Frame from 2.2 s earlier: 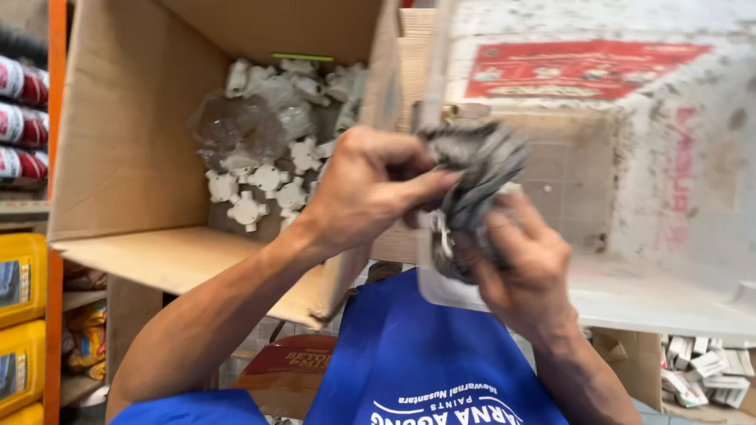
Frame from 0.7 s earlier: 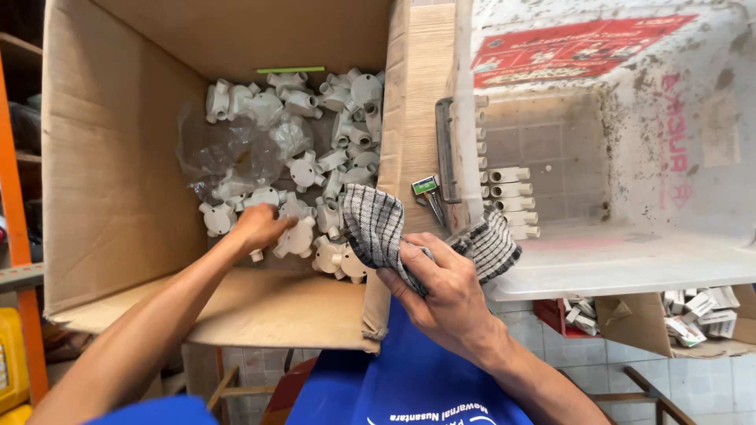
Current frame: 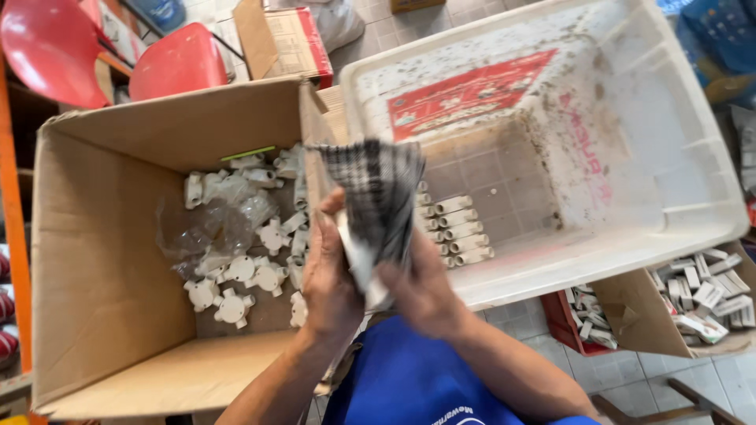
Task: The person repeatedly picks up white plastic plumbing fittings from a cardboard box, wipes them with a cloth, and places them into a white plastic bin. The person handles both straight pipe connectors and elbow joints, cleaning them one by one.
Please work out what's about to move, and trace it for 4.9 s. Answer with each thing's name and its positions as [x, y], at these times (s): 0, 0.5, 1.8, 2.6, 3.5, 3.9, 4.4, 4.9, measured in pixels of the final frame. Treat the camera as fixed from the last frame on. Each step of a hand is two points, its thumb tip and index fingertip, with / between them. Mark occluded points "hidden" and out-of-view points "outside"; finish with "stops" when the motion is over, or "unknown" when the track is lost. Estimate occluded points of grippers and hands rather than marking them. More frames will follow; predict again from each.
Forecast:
checkered cloth: [378, 201] [521, 165] [701, 168] [586, 152] [340, 238] [293, 225] [385, 217] [561, 172]
white plastic junction fitting: [358, 260] [461, 248] [445, 187] hidden hidden hidden hidden hidden
white plastic junction fitting: [269, 277] [269, 277] hidden hidden [278, 279] [310, 263] [372, 231] [494, 169]
left hand: [327, 225]/[347, 201] [469, 289]/[484, 241] [451, 194]/[443, 195] [574, 158]/[582, 164] [270, 286]/[284, 262] [278, 260]/[282, 236] [353, 228]/[365, 210] [498, 138]/[483, 110]
right hand: [381, 268]/[370, 222] [506, 192]/[510, 203] [693, 187]/[701, 167] [565, 200]/[560, 208] [346, 274]/[346, 260] [287, 284]/[289, 246] [383, 242]/[381, 210] [510, 215]/[500, 233]

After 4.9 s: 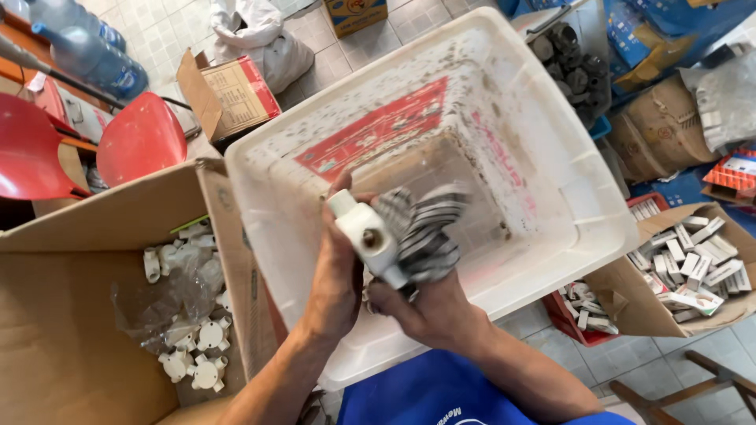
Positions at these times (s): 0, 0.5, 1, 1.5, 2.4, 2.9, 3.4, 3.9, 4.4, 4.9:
checkered cloth: [425, 234] [500, 208] [586, 190] [579, 202] [549, 206] [307, 271] [242, 319] [261, 331] [208, 390] [456, 241]
white plastic junction fitting: [369, 236] [454, 204] [394, 184] [378, 215] [383, 212] hidden hidden hidden hidden hidden
white plastic junction fitting: [266, 371] [266, 371] [266, 371] [266, 371] [266, 371] [266, 371] [266, 371] [268, 366] [108, 372] [348, 297]
left hand: [328, 232]/[346, 182] [443, 214]/[425, 172] [395, 205]/[384, 182] [378, 228]/[373, 215] [383, 210]/[390, 198] [280, 298]/[285, 305] [263, 377]/[267, 352] [292, 382]/[288, 360] [129, 406]/[215, 334] [363, 314]/[362, 263]
right hand: [372, 293]/[381, 303] [442, 257]/[454, 255] [563, 194]/[564, 184] [546, 210]/[553, 196] [525, 206]/[528, 206] [313, 296]/[301, 275] [243, 322]/[241, 312] [258, 344]/[256, 334] [181, 414]/[204, 355] [365, 283]/[357, 243]

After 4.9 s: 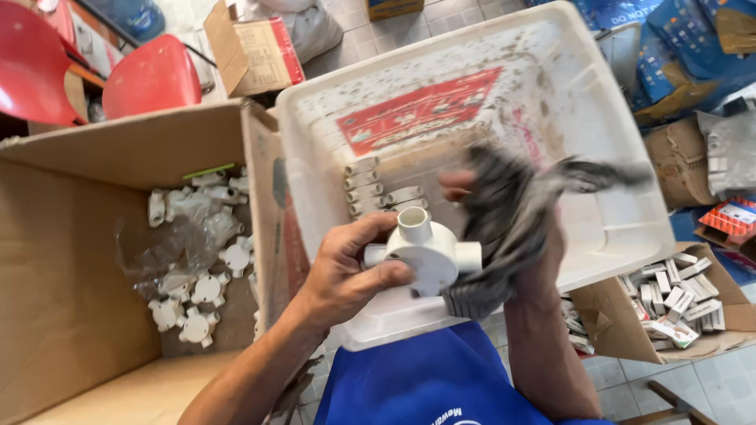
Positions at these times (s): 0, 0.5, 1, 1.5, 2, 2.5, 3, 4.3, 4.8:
checkered cloth: [508, 224] [529, 204] [570, 209] [633, 195] [635, 203] [624, 205] [616, 208] [414, 251] [410, 267]
white plastic junction fitting: [422, 253] [503, 246] [521, 198] [441, 131] [402, 184] [398, 184] [401, 185] hidden hidden
white plastic junction fitting: [208, 289] [208, 289] hidden hidden hidden hidden hidden [208, 289] [218, 271]
left hand: [411, 280]/[413, 231] [566, 294]/[543, 187] [535, 219]/[527, 188] [438, 157]/[435, 128] [394, 201]/[394, 182] [396, 192]/[388, 190] [407, 188]/[406, 175] [229, 310]/[205, 306] [227, 299]/[194, 274]
right hand: [407, 254]/[402, 214] [542, 200]/[512, 189] [573, 197]/[553, 183] [615, 189]/[623, 175] [610, 201]/[629, 179] [598, 201]/[616, 182] [589, 208]/[610, 187] [417, 246]/[419, 233] [410, 291]/[413, 260]

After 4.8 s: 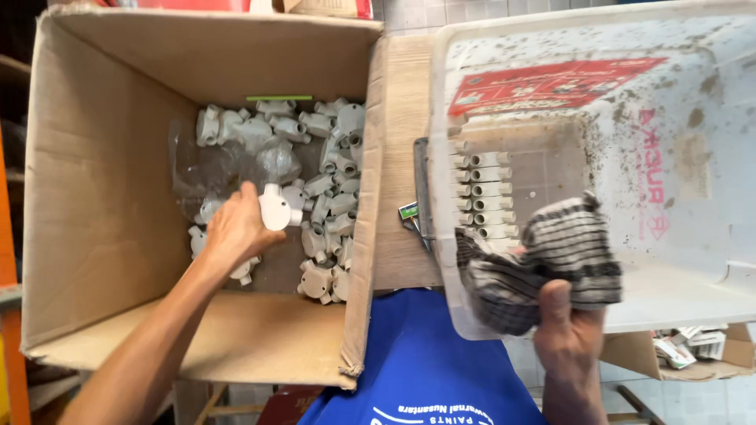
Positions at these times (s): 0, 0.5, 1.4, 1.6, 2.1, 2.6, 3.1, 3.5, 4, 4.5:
checkered cloth: [549, 262] [604, 226] outside [738, 266] outside outside outside outside outside outside
white plastic junction fitting: [278, 209] [555, 255] [713, 224] [705, 149] [505, 127] [491, 144] [479, 145] [490, 141] [484, 146] hidden
left hand: [283, 242]/[251, 206] [531, 289]/[573, 219] [745, 261]/[733, 200] [706, 165]/[700, 124] [497, 146]/[498, 127] [482, 156]/[469, 153] [460, 153]/[474, 146] [488, 153]/[497, 137] [488, 150]/[485, 146] [567, 169]/[562, 157]
right hand: [554, 290]/[544, 253] [620, 235]/[607, 205] [738, 255]/outside outside outside outside outside outside outside outside

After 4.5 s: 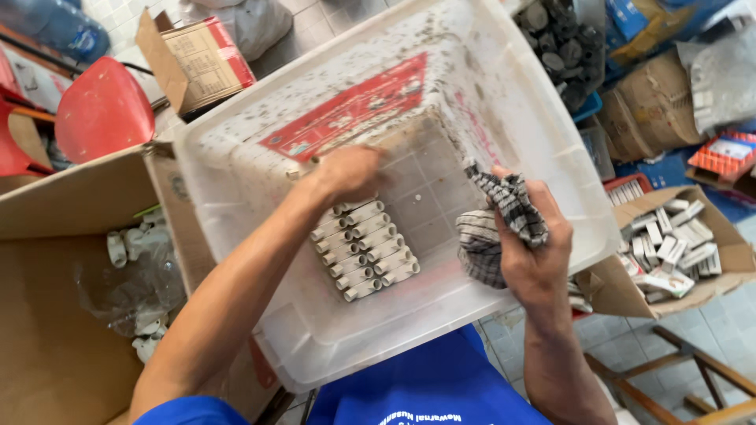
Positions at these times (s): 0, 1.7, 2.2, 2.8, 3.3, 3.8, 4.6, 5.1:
checkered cloth: [499, 224] [200, 363] [451, 231] [489, 216] [546, 207] [585, 201] [571, 200] [574, 198]
white plastic junction fitting: hidden hidden [322, 293] [457, 215] [479, 183] [360, 144] [351, 157] [345, 166]
left hand: [386, 185]/[388, 172] outside/[204, 344] [287, 280]/[336, 288] [487, 254]/[460, 165] [478, 199]/[475, 177] [355, 161]/[354, 142] [329, 180]/[362, 151] [327, 190]/[346, 162]
right hand: [501, 205]/[496, 182] outside/[222, 424] [403, 297]/[421, 268] [422, 269]/[455, 204] [479, 228]/[489, 183] [529, 214]/[537, 188] [520, 217]/[526, 187] [521, 210]/[524, 188]

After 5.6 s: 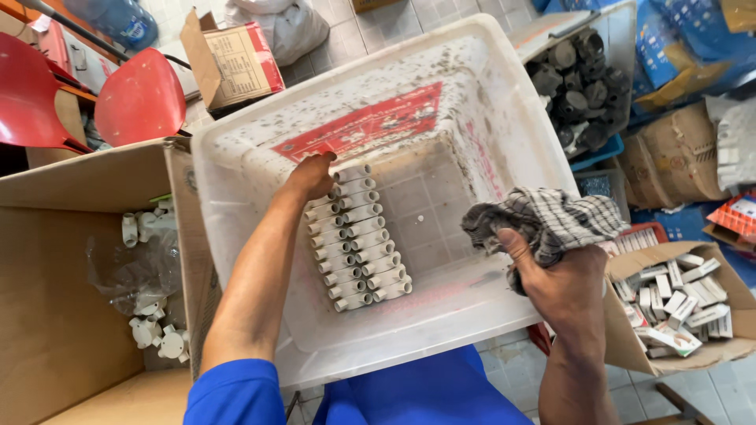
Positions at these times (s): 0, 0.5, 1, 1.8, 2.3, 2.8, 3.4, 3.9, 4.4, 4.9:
checkered cloth: [546, 224] [541, 226] [468, 236] [227, 319] [296, 321] [195, 334] [405, 289] [429, 270] [466, 287] [515, 269]
white plastic junction fitting: hidden hidden hidden [204, 359] [206, 336] [233, 324] [325, 280] [385, 291] [448, 302] [480, 247]
left hand: [332, 184]/[336, 168] [340, 194]/[343, 179] [371, 185]/[381, 170] [191, 310]/[188, 308] [218, 353]/[207, 338] outside/[142, 331] [304, 315]/[349, 249] [390, 270]/[435, 207] [467, 346]/[483, 231] [455, 276]/[458, 246]
right hand: [505, 231]/[519, 208] [509, 221]/[534, 208] [446, 238]/[433, 232] [247, 317]/[237, 301] [322, 366]/[329, 329] [172, 358]/[189, 312] [371, 279]/[375, 241] [381, 315]/[384, 285] [491, 303]/[450, 249] [462, 289]/[497, 221]

